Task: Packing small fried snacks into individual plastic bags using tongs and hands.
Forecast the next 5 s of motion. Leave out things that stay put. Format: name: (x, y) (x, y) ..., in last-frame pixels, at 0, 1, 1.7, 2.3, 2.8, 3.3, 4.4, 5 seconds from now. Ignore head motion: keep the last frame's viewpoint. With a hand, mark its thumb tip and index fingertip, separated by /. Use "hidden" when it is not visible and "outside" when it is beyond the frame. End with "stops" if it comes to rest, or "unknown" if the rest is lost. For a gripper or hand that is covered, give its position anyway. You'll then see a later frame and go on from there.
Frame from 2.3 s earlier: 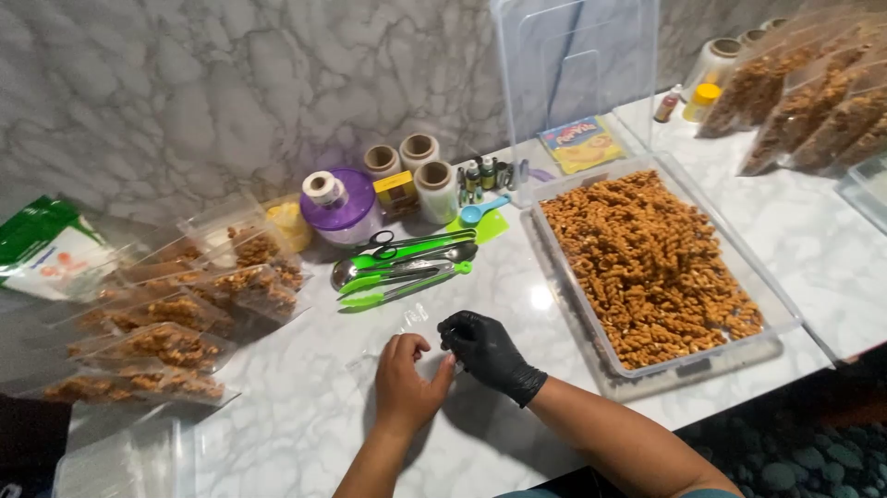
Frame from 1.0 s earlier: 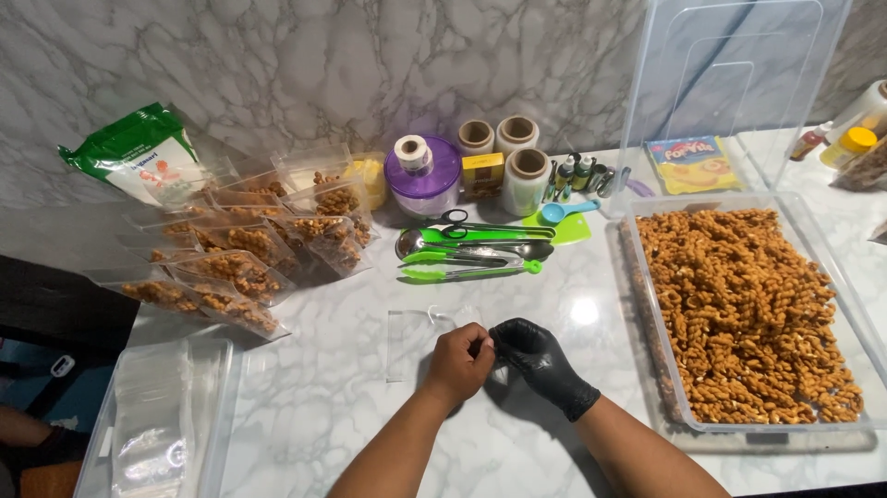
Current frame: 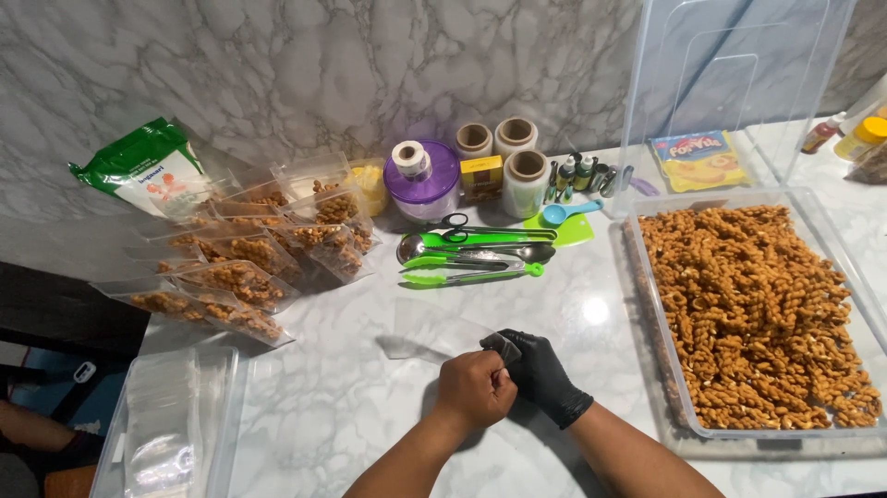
clear plastic bag: (441, 343) (448, 357) (426, 334) (437, 329) (437, 326) (419, 336) (393, 340) (381, 304)
green-tipped metal tongs: (471, 277) (471, 277) (471, 277) (471, 277) (471, 277) (471, 277) (480, 297) (483, 295)
left hand: (502, 376)/(490, 384) (498, 399)/(459, 302) (457, 360)/(444, 301) (464, 366)/(462, 304) (453, 372)/(465, 309) (446, 350)/(439, 318) (417, 348)/(408, 313) (400, 317)/(398, 285)
right hand: (502, 363)/(484, 350) (483, 363)/(474, 354) (494, 393)/(467, 367) (461, 421)/(449, 373) (452, 425)/(446, 368) (455, 432)/(445, 381) (508, 328)/(512, 325) (518, 329)/(524, 318)

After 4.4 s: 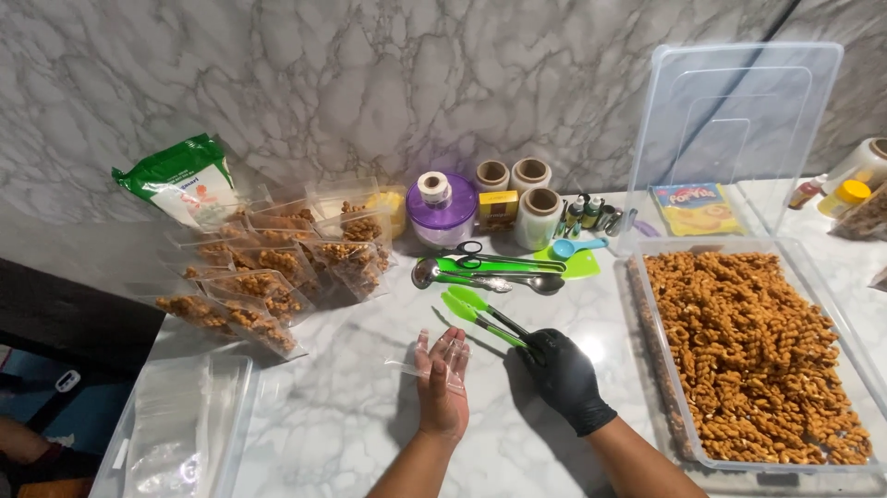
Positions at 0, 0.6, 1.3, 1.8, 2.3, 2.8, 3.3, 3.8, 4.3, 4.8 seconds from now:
clear plastic bag: (412, 354) (403, 318) (363, 314) (436, 313) (438, 311) (453, 324) (449, 319) (450, 323) (442, 324) (446, 317)
green-tipped metal tongs: (492, 320) (498, 316) (501, 334) (475, 343) (469, 359) (469, 342) (467, 339) (465, 343) stops
left hand: (437, 360)/(425, 330) (425, 329)/(417, 302) (388, 331)/(378, 293) (461, 347)/(446, 306) (422, 338)/(458, 302) (443, 346)/(484, 316) (436, 344)/(483, 315) (434, 339)/(488, 315) (428, 331)/(473, 310) (434, 331)/(482, 314)
right hand: (521, 350)/(523, 347) (531, 350)/(537, 340) (539, 357)/(546, 355) (515, 367)/(519, 362) (512, 396)/(506, 393) (495, 383)/(497, 402) (495, 395)/(502, 420) (497, 398)/(507, 422) (495, 374)/(500, 402) (487, 405)/(492, 424)

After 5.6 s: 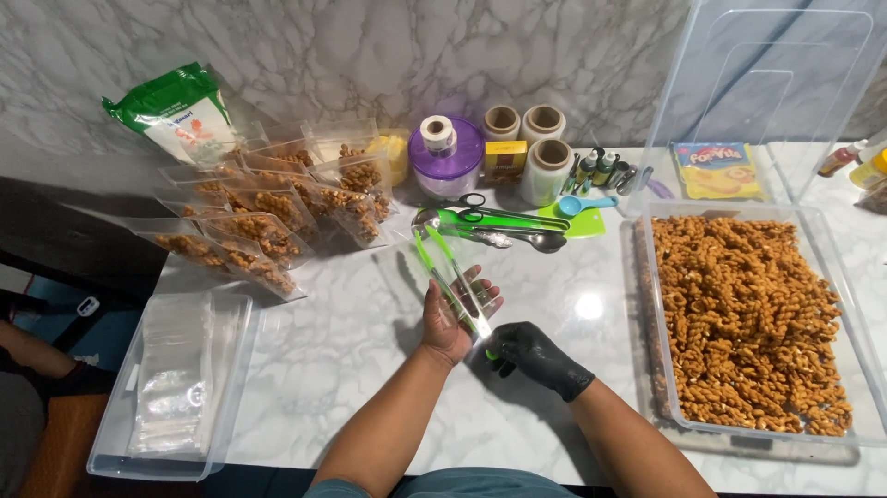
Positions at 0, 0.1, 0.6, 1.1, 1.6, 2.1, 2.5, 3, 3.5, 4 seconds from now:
green-tipped metal tongs: (455, 288) (456, 292) (456, 302) (457, 287) (460, 301) (457, 285) (461, 291) (461, 319) (456, 288) (461, 294)
left hand: (430, 280)/(477, 269) (434, 281)/(482, 271) (426, 280)/(476, 267) (433, 282)/(481, 269) (431, 280)/(479, 267) (430, 281)/(477, 266) (428, 281)/(471, 264) (431, 283)/(466, 265) (433, 286)/(471, 266) (472, 307)/(471, 273)
right hand: (494, 347)/(486, 356) (491, 352)/(486, 359) (484, 365)/(487, 375) (490, 342)/(490, 353) (490, 365)/(490, 372) (497, 334)/(494, 343) (506, 324)/(504, 335) (477, 386)/(491, 393) (500, 328)/(496, 334) (497, 344)/(499, 339)

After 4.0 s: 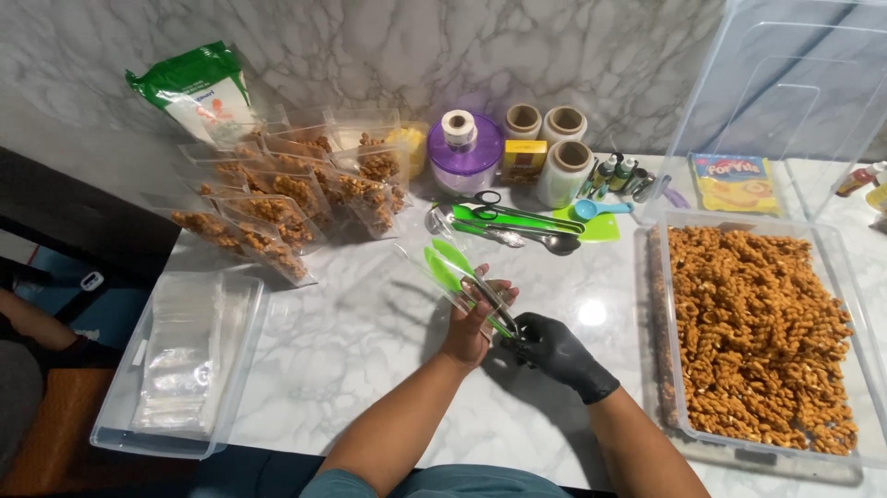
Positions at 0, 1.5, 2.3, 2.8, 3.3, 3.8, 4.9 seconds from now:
clear plastic bag: (446, 273) (435, 275) (471, 277) (466, 278) (463, 277) (459, 274) (453, 279)
green-tipped metal tongs: (473, 290) (499, 251) stops
twisted fried snack: hidden hidden hidden hidden hidden (633, 288) (468, 278)
left hand: (484, 303)/(484, 270) (463, 296)/(465, 257) (481, 298)/(494, 269) (472, 296)/(494, 272) (469, 303)/(497, 273) (456, 298)/(491, 264) (461, 306)/(499, 271)
right hand: (506, 342)/(508, 338) (501, 325)/(493, 320) (499, 351)/(511, 345) (797, 306)/(822, 289) (850, 325)/(858, 310) (653, 312)/(649, 291) (505, 347)/(487, 322)

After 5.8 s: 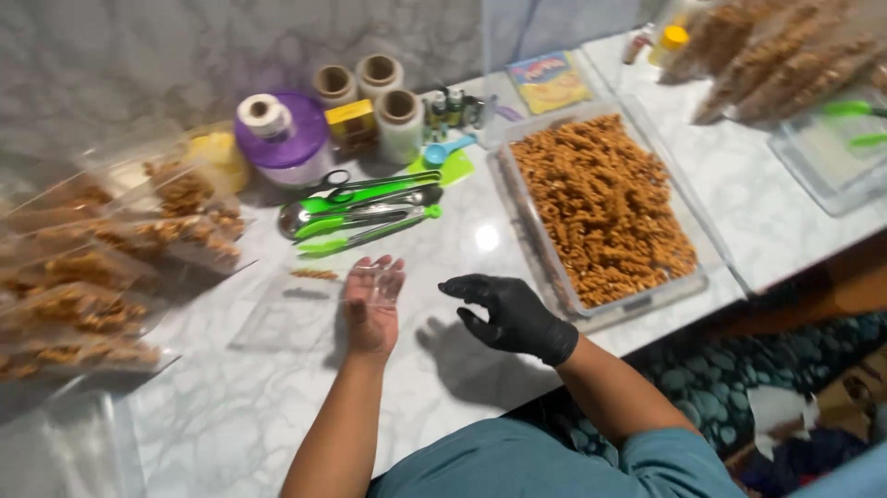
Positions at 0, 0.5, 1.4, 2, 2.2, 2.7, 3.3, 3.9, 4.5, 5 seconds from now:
clear plastic bag: (326, 286) (331, 281) (324, 294) (327, 286) (323, 285) (325, 287) (329, 287) (332, 283) (338, 267) (335, 269)
twisted fried snack: (315, 274) (321, 270) (315, 279) (314, 267) (310, 270) (300, 274) (304, 271) (311, 265) (309, 248) (311, 253)
twisted fried snack: hidden hidden (426, 296) (358, 291) (354, 286) (351, 283) (339, 287) (355, 279) (348, 264) (345, 265)
left hand: (351, 299)/(367, 259) (344, 305)/(372, 258) (350, 314)/(365, 257) (367, 310)/(372, 258) (360, 307)/(367, 260) (364, 309)/(371, 261) (370, 310)/(379, 260) (378, 307)/(383, 260) (382, 307)/(385, 258) (387, 306)/(382, 256)
right hand: (460, 309)/(443, 288) (614, 214)/(635, 204) (449, 307)/(443, 288) (383, 288)/(394, 308) (381, 297)/(381, 297) (408, 323)/(377, 298) (385, 330)/(361, 306) (388, 336)/(363, 308) (390, 337)/(399, 320) (391, 335)/(389, 315)

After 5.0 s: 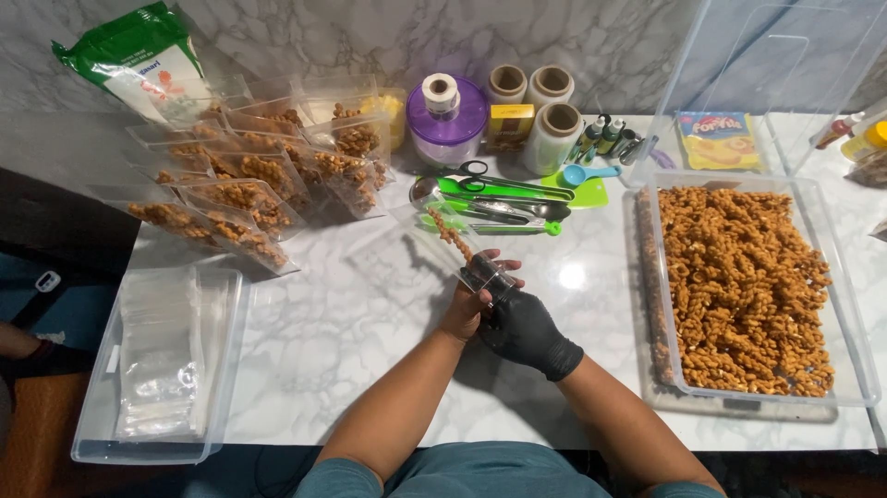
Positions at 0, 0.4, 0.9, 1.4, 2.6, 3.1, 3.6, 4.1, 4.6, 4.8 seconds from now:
left hand: (489, 296)/(496, 251) (444, 290)/(497, 247) (450, 268)/(493, 242) (486, 281)/(493, 248) (474, 274)/(499, 254) (456, 270)/(489, 248) (449, 270)/(492, 247) (479, 275)/(507, 256) (462, 273)/(493, 250) (455, 272)/(489, 249)
right hand: (477, 325)/(482, 306) (488, 324)/(484, 297) (493, 316)/(480, 279) (493, 325)/(492, 314) (490, 321)/(505, 326) (492, 311)/(482, 294) (487, 326)/(468, 277) (476, 335)/(466, 280) (483, 322)/(468, 281) (485, 319)/(478, 294)

